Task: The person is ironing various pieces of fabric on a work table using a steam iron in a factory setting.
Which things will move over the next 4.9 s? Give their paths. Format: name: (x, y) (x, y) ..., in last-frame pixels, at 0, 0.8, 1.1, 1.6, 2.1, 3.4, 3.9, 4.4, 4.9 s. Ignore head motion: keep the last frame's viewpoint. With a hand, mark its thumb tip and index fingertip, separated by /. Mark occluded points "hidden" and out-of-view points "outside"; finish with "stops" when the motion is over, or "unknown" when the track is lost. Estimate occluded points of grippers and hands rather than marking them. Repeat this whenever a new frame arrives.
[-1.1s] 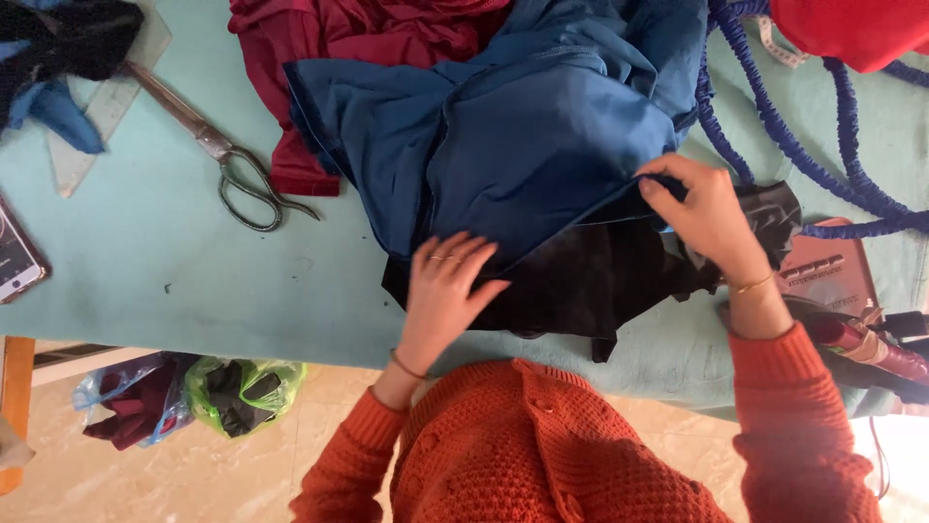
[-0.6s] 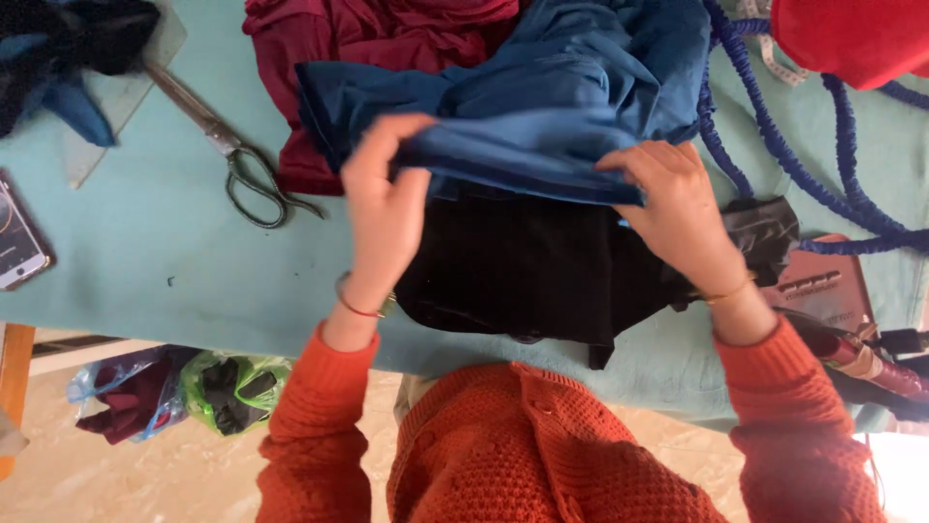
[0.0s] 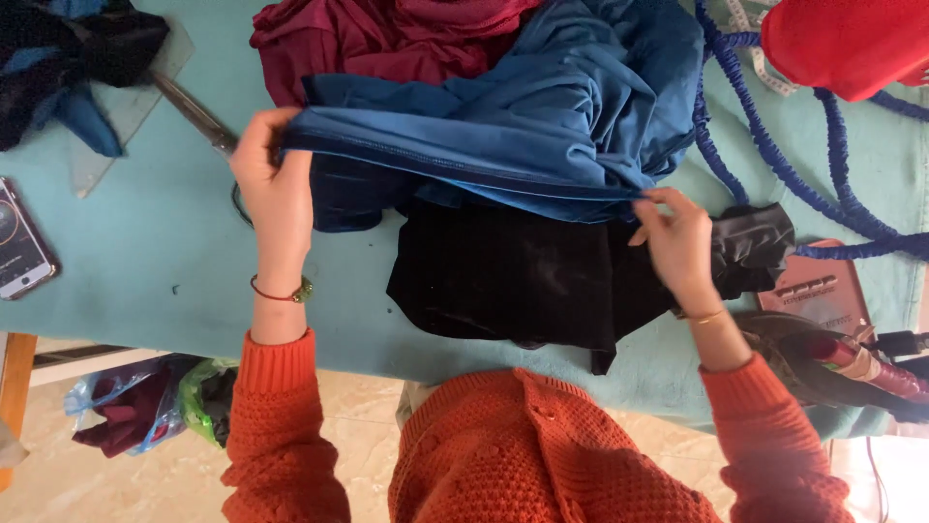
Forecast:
blue garment: (515, 123) (523, 146) (526, 156) (521, 168) stops
dark grey pressing cloth: (752, 247) (752, 247) (752, 247) (752, 247) (752, 247) (752, 247) (752, 247) (728, 312) (652, 344)
left hand: (303, 120)/(310, 121) (379, 246)/(400, 194) (379, 255)/(407, 221) (373, 271)/(402, 231) (432, 236)/(422, 220) (500, 260)/(496, 229) (544, 320)/(544, 266) (580, 365)/(604, 347) (570, 398)/(569, 396)
right hand: (639, 205)/(639, 198) (704, 234)/(694, 226) (674, 260)/(674, 255) (669, 272)/(668, 265) (653, 250)/(662, 237) (538, 289)/(551, 245) (623, 282)/(638, 245) (749, 351)/(745, 357) (572, 376)/(544, 357)

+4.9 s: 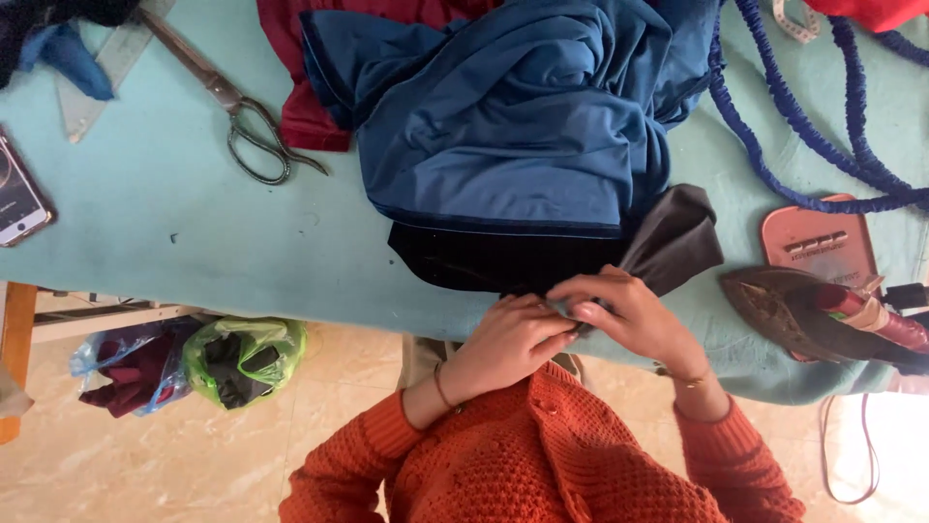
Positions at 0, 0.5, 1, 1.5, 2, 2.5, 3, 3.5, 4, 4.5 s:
dark grey pressing cloth: (660, 254) (562, 296) (538, 276) (537, 233) (546, 229) (460, 249) stops
steam iron with red handle: (820, 317) (820, 317) (820, 317) (820, 317) (820, 317) (820, 312) (493, 247) (634, 264) (551, 243) (590, 248)
left hand: (572, 336)/(571, 337) (419, 242)/(428, 243) (398, 259)/(411, 267) (392, 189)/(401, 182) (509, 266)/(503, 219) (402, 251)/(387, 219) (373, 277)/(370, 249) (373, 272)/(365, 246) (372, 282)/(368, 255) (370, 295)/(368, 269)
right hand: (574, 309)/(546, 296) (661, 309)/(683, 325) (692, 290)/(690, 305) (681, 182)/(685, 189) (579, 276)/(582, 226) (802, 320)/(844, 292) (436, 253)/(464, 222) (608, 255)/(651, 243) (508, 245)/(536, 223) (553, 243)/(590, 216)

